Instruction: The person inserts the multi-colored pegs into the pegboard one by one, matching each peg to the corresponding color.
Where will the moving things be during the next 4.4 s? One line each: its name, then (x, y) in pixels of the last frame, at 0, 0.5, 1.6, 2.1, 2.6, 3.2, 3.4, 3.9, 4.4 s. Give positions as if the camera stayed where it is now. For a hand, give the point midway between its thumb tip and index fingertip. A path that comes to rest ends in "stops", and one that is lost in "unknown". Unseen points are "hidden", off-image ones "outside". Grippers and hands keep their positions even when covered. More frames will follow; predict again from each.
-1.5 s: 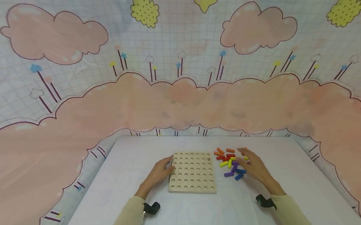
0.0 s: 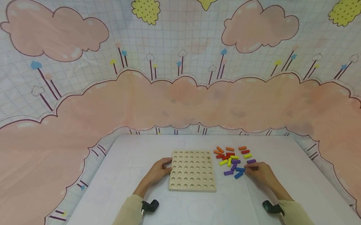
blue peg: (240, 169) (239, 169) (231, 157) (222, 152) (211, 151) (203, 152) (201, 152) (199, 149) (197, 150)
right hand: (241, 169) (240, 170) (227, 155) (218, 150) (208, 150) (199, 151) (198, 151) (196, 148) (194, 149)

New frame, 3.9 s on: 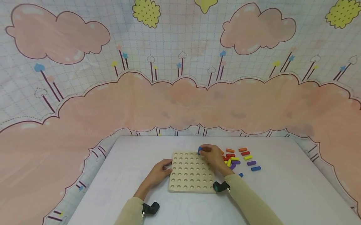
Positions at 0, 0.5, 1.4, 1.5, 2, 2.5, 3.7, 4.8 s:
right hand: (196, 149) (194, 150) (194, 153) (194, 152) (199, 149) (212, 152) (247, 158) (255, 168)

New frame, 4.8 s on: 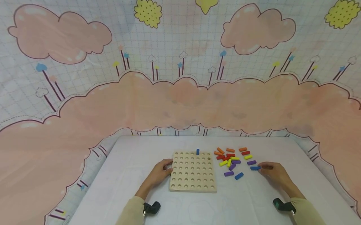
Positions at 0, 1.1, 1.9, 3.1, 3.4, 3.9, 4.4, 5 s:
blue peg: (256, 168) (239, 155) (220, 150) (204, 150) stops
right hand: (255, 168) (236, 153) (216, 148) (200, 150) (200, 150) (201, 149) (210, 145) (225, 154)

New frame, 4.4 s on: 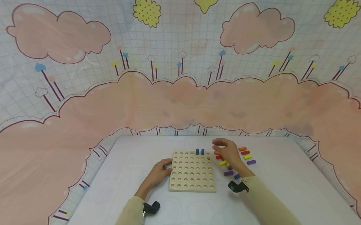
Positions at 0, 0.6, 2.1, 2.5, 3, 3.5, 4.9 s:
blue peg: (237, 176) (237, 176) (238, 174) (237, 174) (239, 167) (231, 156) (210, 150)
right hand: (209, 144) (225, 153) (237, 173) (237, 173) (237, 164) (229, 153) (206, 149)

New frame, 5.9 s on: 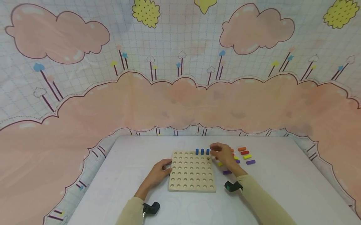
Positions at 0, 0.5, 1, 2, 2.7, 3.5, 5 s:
purple peg: (250, 162) (250, 162) (250, 162) (250, 162) (251, 162) (252, 161) (216, 153)
right hand: (207, 149) (216, 149) (232, 151) (251, 159) (250, 162) (251, 160) (213, 151)

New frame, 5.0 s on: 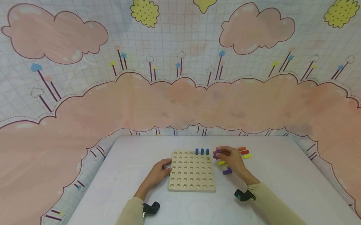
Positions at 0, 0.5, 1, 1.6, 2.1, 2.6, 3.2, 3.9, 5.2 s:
purple peg: (216, 154) (202, 154) (193, 155) stops
right hand: (213, 152) (198, 153) (190, 154) (189, 155) (189, 155) (198, 153) (218, 153) (235, 157) (235, 163)

